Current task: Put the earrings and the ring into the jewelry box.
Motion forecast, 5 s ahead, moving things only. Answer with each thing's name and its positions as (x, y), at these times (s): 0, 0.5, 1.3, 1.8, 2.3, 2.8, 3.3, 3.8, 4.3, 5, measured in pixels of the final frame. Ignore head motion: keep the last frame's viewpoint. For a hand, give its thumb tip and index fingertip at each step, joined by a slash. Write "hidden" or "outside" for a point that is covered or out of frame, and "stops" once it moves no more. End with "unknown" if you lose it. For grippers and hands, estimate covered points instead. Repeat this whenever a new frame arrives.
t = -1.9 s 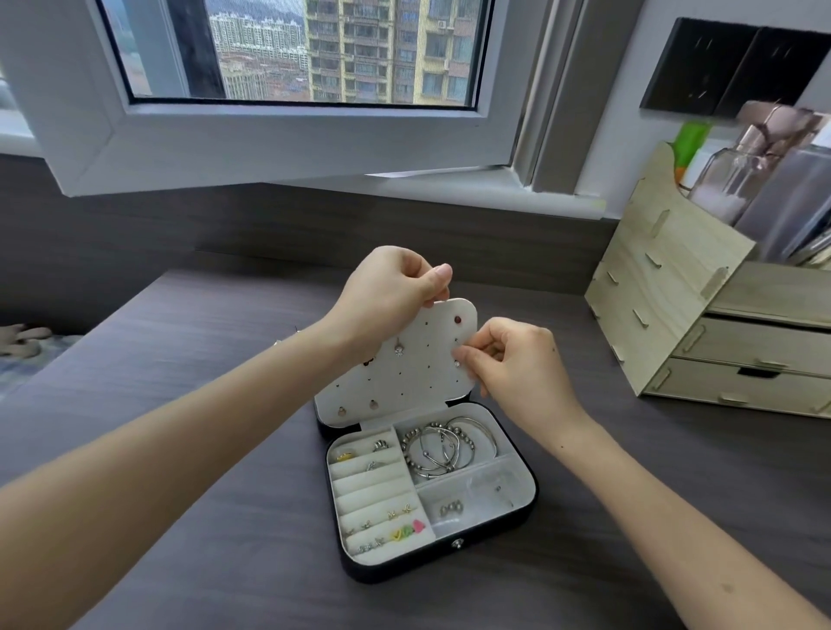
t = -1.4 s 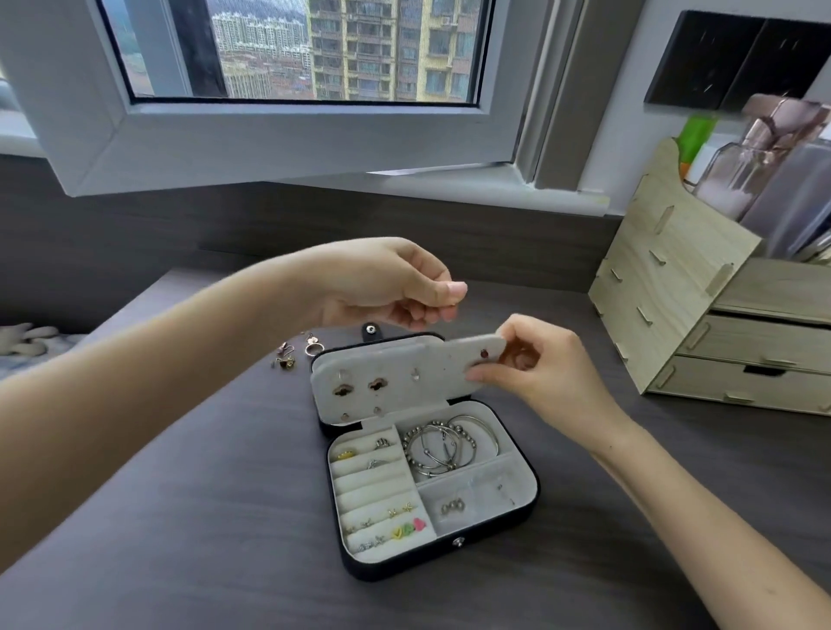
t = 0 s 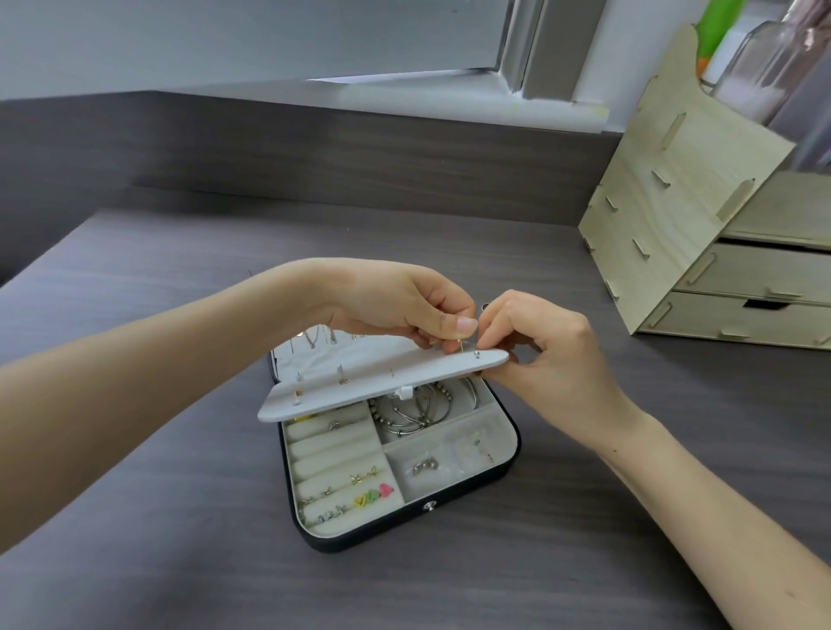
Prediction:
white perforated earring panel: (383, 383) (384, 384) (383, 381) (380, 371) (381, 365) (382, 365) (383, 369) (381, 364) (354, 307) (357, 313)
left hand: (477, 333)/(456, 349) (474, 332)/(458, 351) (480, 335)/(463, 355) (472, 337)/(460, 342) (450, 343)/(475, 320) (476, 322)/(477, 299) (478, 335)/(466, 331) (469, 330)/(460, 335) (333, 151)/(357, 234) (354, 243)/(352, 239)
right hand: (463, 351)/(478, 353) (461, 354)/(476, 352) (461, 353)/(474, 349) (461, 346)/(471, 347) (456, 348)/(472, 346) (458, 348)/(473, 346) (456, 351)/(475, 349) (455, 346)/(472, 345) (416, 283)/(436, 275) (534, 307)/(529, 307)

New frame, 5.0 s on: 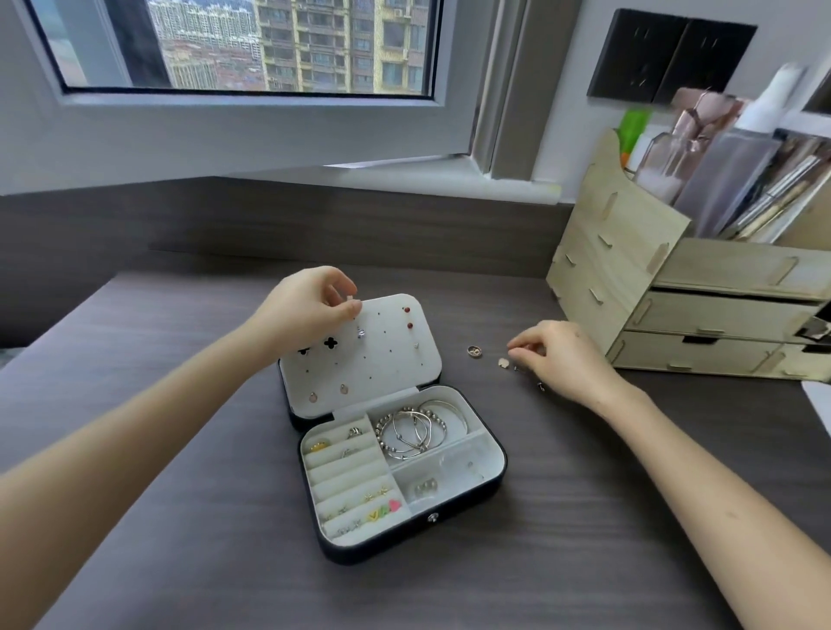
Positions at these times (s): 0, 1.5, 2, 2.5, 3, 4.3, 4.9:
cream flower earring with gold rim: (504, 362) hidden hidden (522, 360) (373, 456) (325, 495) (325, 495)
small gold stud earring: hidden hidden (484, 351) (457, 329) hidden (322, 357) (360, 320)
left hand: (359, 296)/(356, 292) (465, 330)/(467, 332) (476, 341)/(474, 343) (456, 327)/(460, 327) (323, 374)/(338, 376) (330, 357)/(340, 374) (370, 327)/(376, 346)
right hand: (512, 347)/(507, 347) (494, 340)/(496, 339) (507, 341)/(506, 345) (501, 347)/(502, 346) (367, 453)/(368, 457) (320, 362)/(313, 356) (368, 326)/(355, 321)

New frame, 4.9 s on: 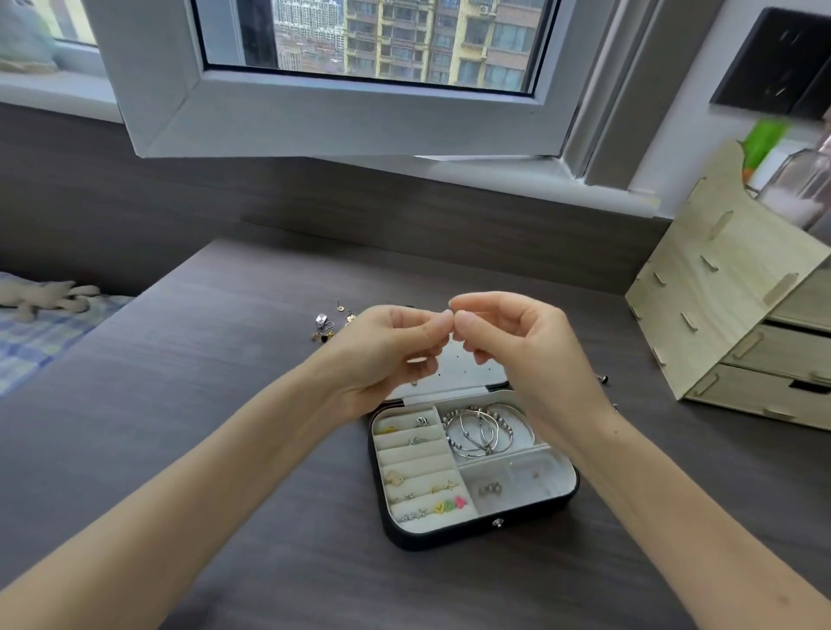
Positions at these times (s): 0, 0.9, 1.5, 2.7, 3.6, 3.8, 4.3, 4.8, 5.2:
white perforated earring panel: (444, 365) (444, 365) (431, 359) (438, 339) (428, 352) (445, 360) (459, 395) stops
small gold stud earring: (451, 312) (460, 305) (467, 314) (396, 363) (388, 369) hidden hidden hidden hidden
left hand: (459, 319)/(463, 340) (411, 292)/(411, 301) (379, 308)/(379, 315) (358, 302)/(362, 304) (359, 320)/(367, 327) (371, 347)/(378, 352) (391, 392)/(394, 389) (407, 401)/(407, 395) (400, 395)/(398, 390)
right hand: (457, 318)/(445, 312) (462, 299)/(459, 316) (471, 308)/(466, 319) (393, 357)/(402, 368) (387, 359)/(418, 292) (381, 355)/(434, 344) (401, 391)/(448, 397) (403, 386)/(452, 392) (400, 381)/(452, 388)

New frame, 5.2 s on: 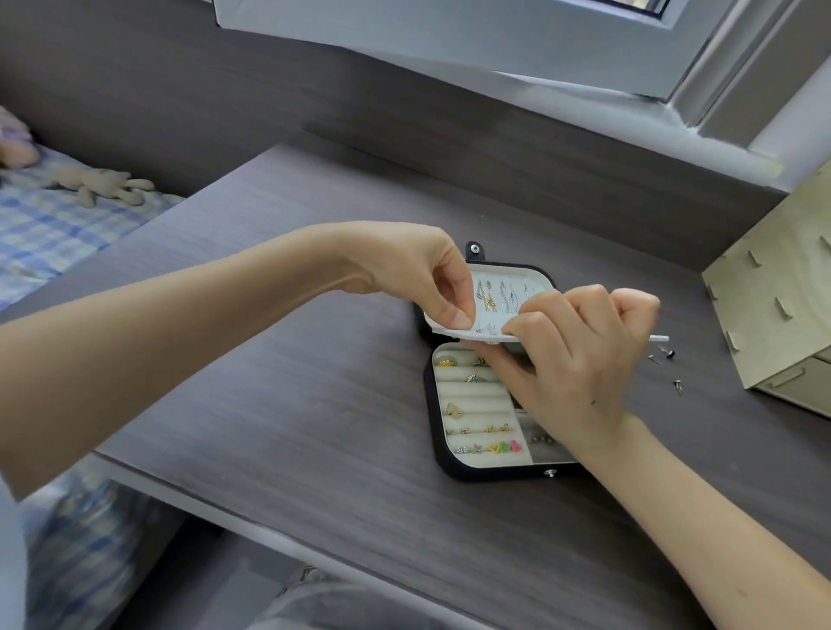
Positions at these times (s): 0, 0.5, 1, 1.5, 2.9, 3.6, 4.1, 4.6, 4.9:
white perforated earring panel: (535, 336) (534, 336) (518, 285) (491, 303) stops
cream flower earring with gold rim: hidden hidden hidden hidden (477, 308) (476, 406) (470, 407) (457, 397) (466, 409)
left hand: (467, 329)/(467, 323) (467, 328)/(469, 328) (437, 285)/(449, 278) (348, 235)/(353, 242) (487, 313)/(481, 330) (435, 317)/(436, 324) (455, 403)/(445, 373) (451, 392)/(438, 374) (365, 276)/(364, 275)
right hand: (471, 314)/(527, 330) (470, 313)/(525, 331) (451, 284)/(493, 222) (441, 266)/(451, 220) (479, 313)/(479, 306) (466, 402)/(473, 407) (460, 398)/(466, 398) (451, 386)/(458, 386) (438, 258)/(438, 273)

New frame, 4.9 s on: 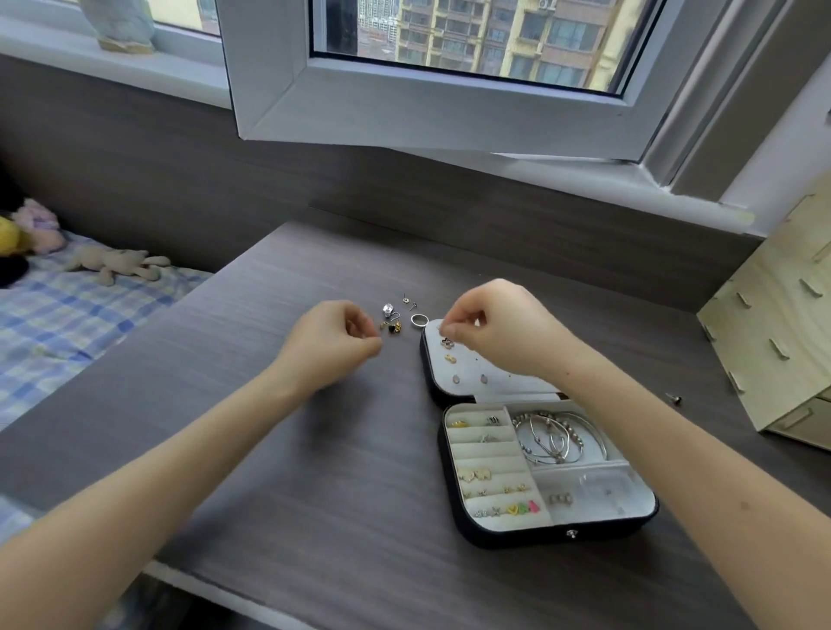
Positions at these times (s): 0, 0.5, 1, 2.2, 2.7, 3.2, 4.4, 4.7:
small round gold earring: hidden hidden (441, 288) (491, 465) stops
pearly white flower stud earring: (388, 309) (391, 310) hidden (455, 356) (459, 359) (477, 362) (497, 327) (483, 325)
left hand: (375, 343)/(375, 343) (386, 299)/(385, 302) (394, 291)/(392, 295) (453, 358)/(457, 368) (458, 356)/(458, 364) (479, 361)/(479, 374) (436, 311)/(432, 321) (437, 290)/(436, 305)
right hand: (443, 324)/(444, 338) (402, 289)/(403, 290) (449, 280)/(442, 283) (504, 469)/(495, 444) (495, 475)/(498, 436) (482, 375)/(478, 358) (493, 325)/(495, 332) (476, 321)/(482, 325)

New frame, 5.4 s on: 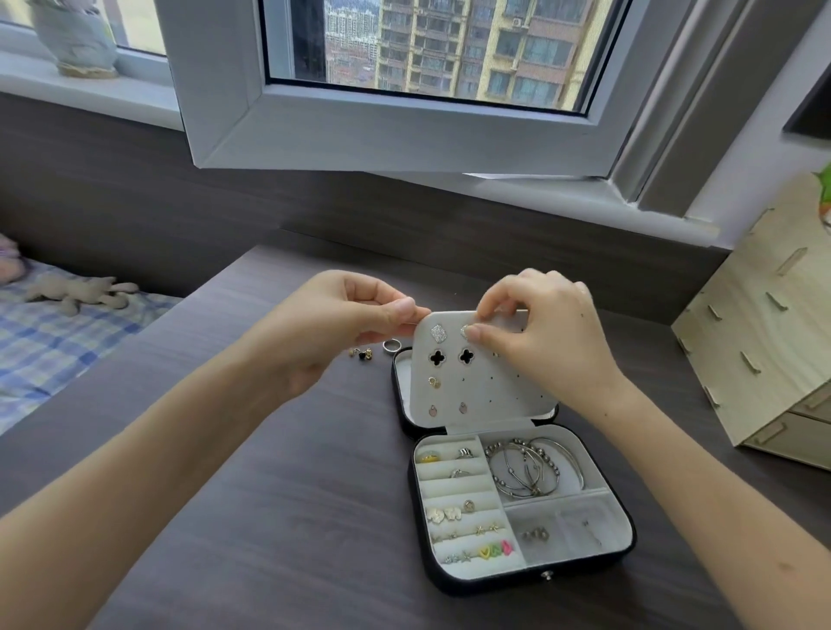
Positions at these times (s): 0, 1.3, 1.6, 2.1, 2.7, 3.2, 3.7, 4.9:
white perforated earring panel: (483, 369) (514, 421) (513, 422) (510, 418) (500, 391) (494, 382) (494, 377) (496, 372)
pearly white flower stud earring: (467, 331) hidden hidden hidden (484, 369) (481, 355) (482, 348) hidden
small silver hoop earring: (360, 344) (360, 344) (360, 344) (360, 344) (360, 344) (362, 341) (472, 304) (545, 339)
left hand: (417, 309)/(426, 321) (494, 400)/(503, 419) (506, 419)/(499, 409) (494, 406)/(498, 408) (349, 326)/(346, 331) (363, 329)/(362, 335) (466, 294)/(467, 301) (484, 307)/(512, 321)
right hand: (459, 322)/(474, 314) (502, 390)/(515, 391) (502, 390)/(513, 394) (494, 391)/(508, 395) (484, 357)/(492, 347) (478, 345)/(485, 335) (482, 323)/(484, 296) (541, 334)/(544, 352)

